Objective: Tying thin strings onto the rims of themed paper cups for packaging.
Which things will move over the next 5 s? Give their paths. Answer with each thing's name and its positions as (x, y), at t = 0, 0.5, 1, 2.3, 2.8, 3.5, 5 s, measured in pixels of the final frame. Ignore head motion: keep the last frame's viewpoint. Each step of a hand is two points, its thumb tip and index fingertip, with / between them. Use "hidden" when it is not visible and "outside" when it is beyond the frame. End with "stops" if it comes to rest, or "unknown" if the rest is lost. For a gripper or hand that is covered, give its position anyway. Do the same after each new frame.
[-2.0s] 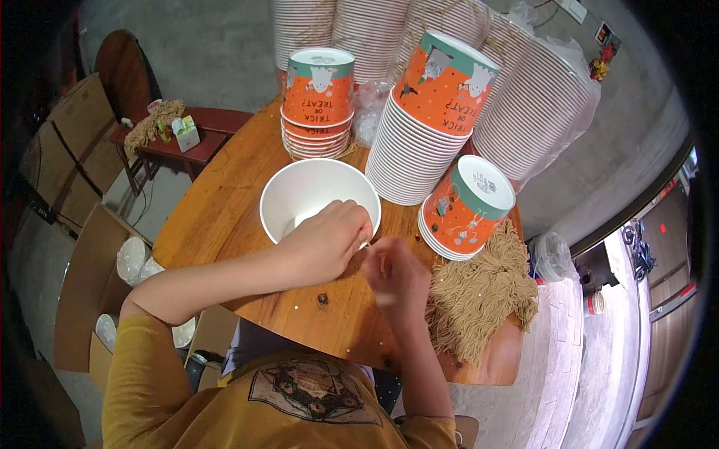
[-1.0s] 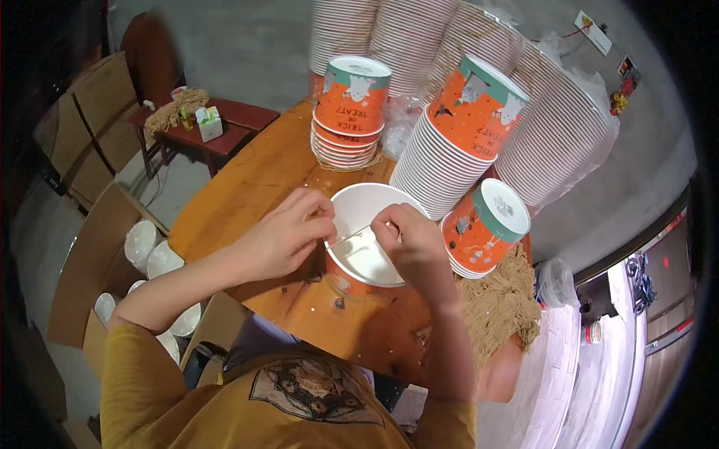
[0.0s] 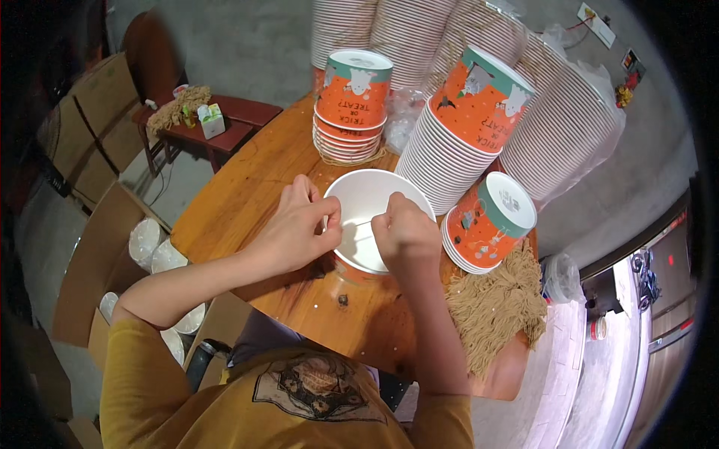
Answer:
orange Halloween paper cup: (371, 227) (355, 226) (327, 211) (327, 211) (324, 207) (315, 201) (331, 205)
thin tan string: (359, 224) (358, 205) (390, 222) (390, 228) (375, 206) (359, 181) (355, 174)
left hand: (335, 231)/(324, 226) (320, 198)/(321, 194) (370, 223)/(374, 189) (345, 303)/(339, 295) (310, 214)/(322, 205) (304, 202)/(311, 201) (335, 222)/(339, 220)
right hand: (385, 216)/(394, 214) (386, 208)/(390, 204) (432, 225)/(423, 216) (362, 309)/(362, 304) (369, 286)/(369, 289) (340, 248)/(345, 241) (348, 252)/(353, 242)

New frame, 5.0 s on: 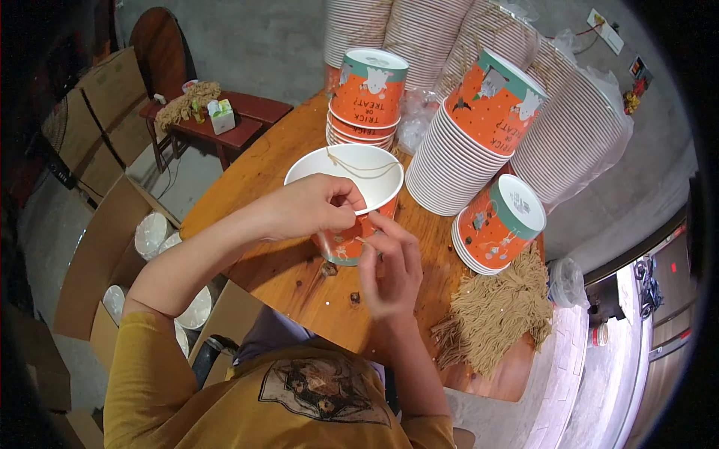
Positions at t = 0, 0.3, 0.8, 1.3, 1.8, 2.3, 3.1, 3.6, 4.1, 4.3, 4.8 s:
thin tan string: (373, 172) (370, 171) (369, 172) (364, 167) (351, 169) (355, 172) (353, 179) (380, 186) (371, 190) (374, 190) (352, 194)
left hand: (353, 219)/(356, 218) (352, 217)/(357, 215) (353, 220)/(365, 214) (368, 231)/(374, 220) (364, 225)/(362, 218) (356, 224)/(362, 211) (373, 230)/(366, 236) (375, 215)/(370, 211) (387, 236)/(392, 225) (393, 232)/(394, 233) (401, 242)/(399, 250)
right hand: (364, 250)/(370, 239) (350, 257)/(355, 250) (374, 235)/(380, 235) (374, 235)/(376, 236) (374, 229)/(372, 232) (372, 231)/(380, 230) (377, 241)/(385, 238) (401, 228)/(404, 225) (395, 227)/(395, 226) (410, 236)/(410, 228) (411, 223)/(414, 215)

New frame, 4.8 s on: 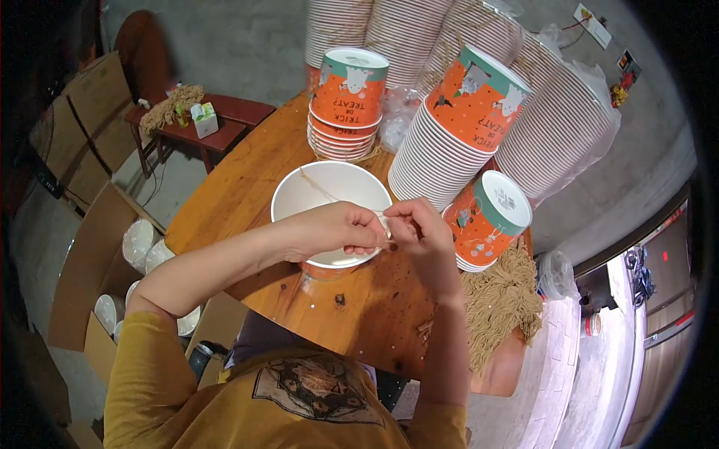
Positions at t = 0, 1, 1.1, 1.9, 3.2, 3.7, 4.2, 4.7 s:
left hand: (382, 243)/(380, 250) (380, 239)/(385, 237) (379, 239)/(384, 235) (368, 241)/(381, 228) (375, 256)/(370, 244) (373, 255)/(373, 251) (374, 249)/(364, 245) (374, 249)/(369, 243)
right hand: (393, 222)/(394, 215) (377, 255)/(379, 251) (378, 255)/(379, 251) (382, 246)/(390, 243) (378, 253)/(385, 248) (379, 249)/(388, 249) (377, 259)/(389, 260) (384, 253)/(390, 253)

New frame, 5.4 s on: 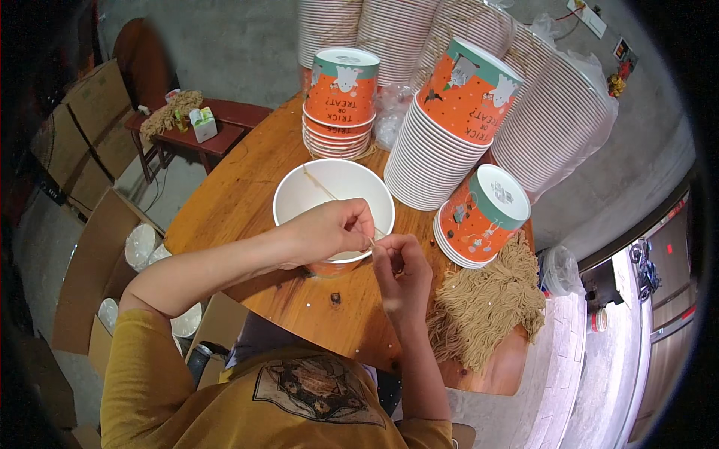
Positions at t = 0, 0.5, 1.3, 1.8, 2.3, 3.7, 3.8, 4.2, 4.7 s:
left hand: (369, 245)/(367, 239) (370, 242)/(375, 237) (374, 243)/(378, 237) (374, 239)/(379, 220) (378, 239)/(379, 224) (378, 241)/(376, 240) (378, 238)/(375, 237) (381, 238)/(376, 237) (370, 230)/(362, 223)
right hand: (379, 248)/(382, 249) (381, 247)/(388, 247) (382, 246)/(390, 243) (386, 245)/(393, 239) (386, 249)/(393, 240) (401, 247)/(402, 244) (402, 247)/(403, 244) (382, 252)/(392, 239) (383, 267)/(391, 256)

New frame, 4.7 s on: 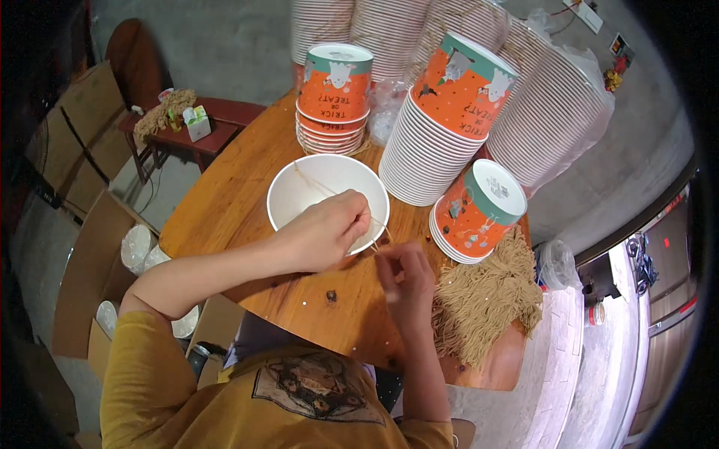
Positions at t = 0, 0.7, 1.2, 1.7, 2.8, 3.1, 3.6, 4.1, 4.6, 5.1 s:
orange Halloween paper cup: (328, 208) (362, 234) (360, 225) (359, 225) (338, 42) (337, 84) stops
thin tan string: (335, 194) (342, 230) (348, 225) (352, 226) hidden hidden hidden hidden hidden hidden
orange Halloween paper cup: (481, 209) (481, 209) (481, 209) (481, 209) (481, 209) (481, 209) (477, 209) (486, 217) (587, 175) (409, 226)
short stack of orange paper cups: (453, 251) (453, 251) (453, 251) (453, 251) (453, 251) (453, 251) (447, 240) (452, 247) (478, 212) (478, 213)
left hand: (365, 227)/(357, 221) (307, 247)/(319, 242) (336, 231)/(330, 226) (320, 253)/(324, 238) (267, 360)/(273, 426) (290, 323)/(308, 295) (407, 238)/(408, 232) (434, 226)/(436, 230) (433, 227)/(437, 228) (380, 296)/(381, 278)
right hand: (379, 264)/(387, 253) (366, 222)/(366, 220) (361, 220)/(367, 218) (382, 210)/(389, 212) (371, 73)/(367, 81) (364, 122)/(358, 131) (494, 200)/(501, 197) (518, 206)/(519, 206) (633, 218)/(630, 214) (479, 263)/(473, 255)

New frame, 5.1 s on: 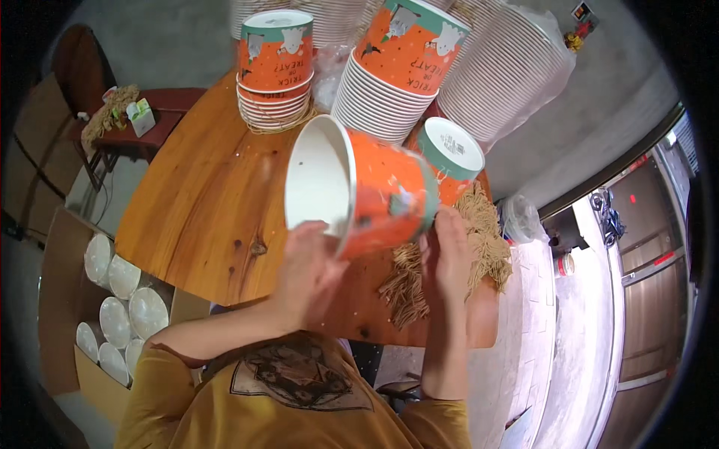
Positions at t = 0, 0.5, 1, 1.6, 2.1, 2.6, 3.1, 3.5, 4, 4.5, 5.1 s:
orange Halloween paper cup: (359, 189) (306, 184) stops
thin tan string: hidden hidden (357, 268) (302, 263) (310, 267) (325, 269) (325, 273) (320, 271) (342, 234) (336, 230) (344, 211)
left hand: (338, 266)/(337, 247) (296, 245)/(330, 220) (458, 397)/(469, 343) (411, 447)/(404, 417) (298, 268)/(294, 257) (314, 268)/(311, 259) (317, 272)/(311, 271) (311, 273)/(303, 268) (315, 235)/(324, 218) (317, 233)/(332, 211) (336, 217)/(333, 217)
right hand: (439, 220)/(431, 213) (427, 269)/(426, 262) (292, 275)/(296, 275) (310, 262)/(311, 261) (315, 273)/(317, 272) (329, 276)/(333, 276) (330, 276)/(333, 279) (322, 276)/(325, 275) (339, 240)/(349, 239) (335, 232)/(345, 231) (336, 230)/(344, 229)

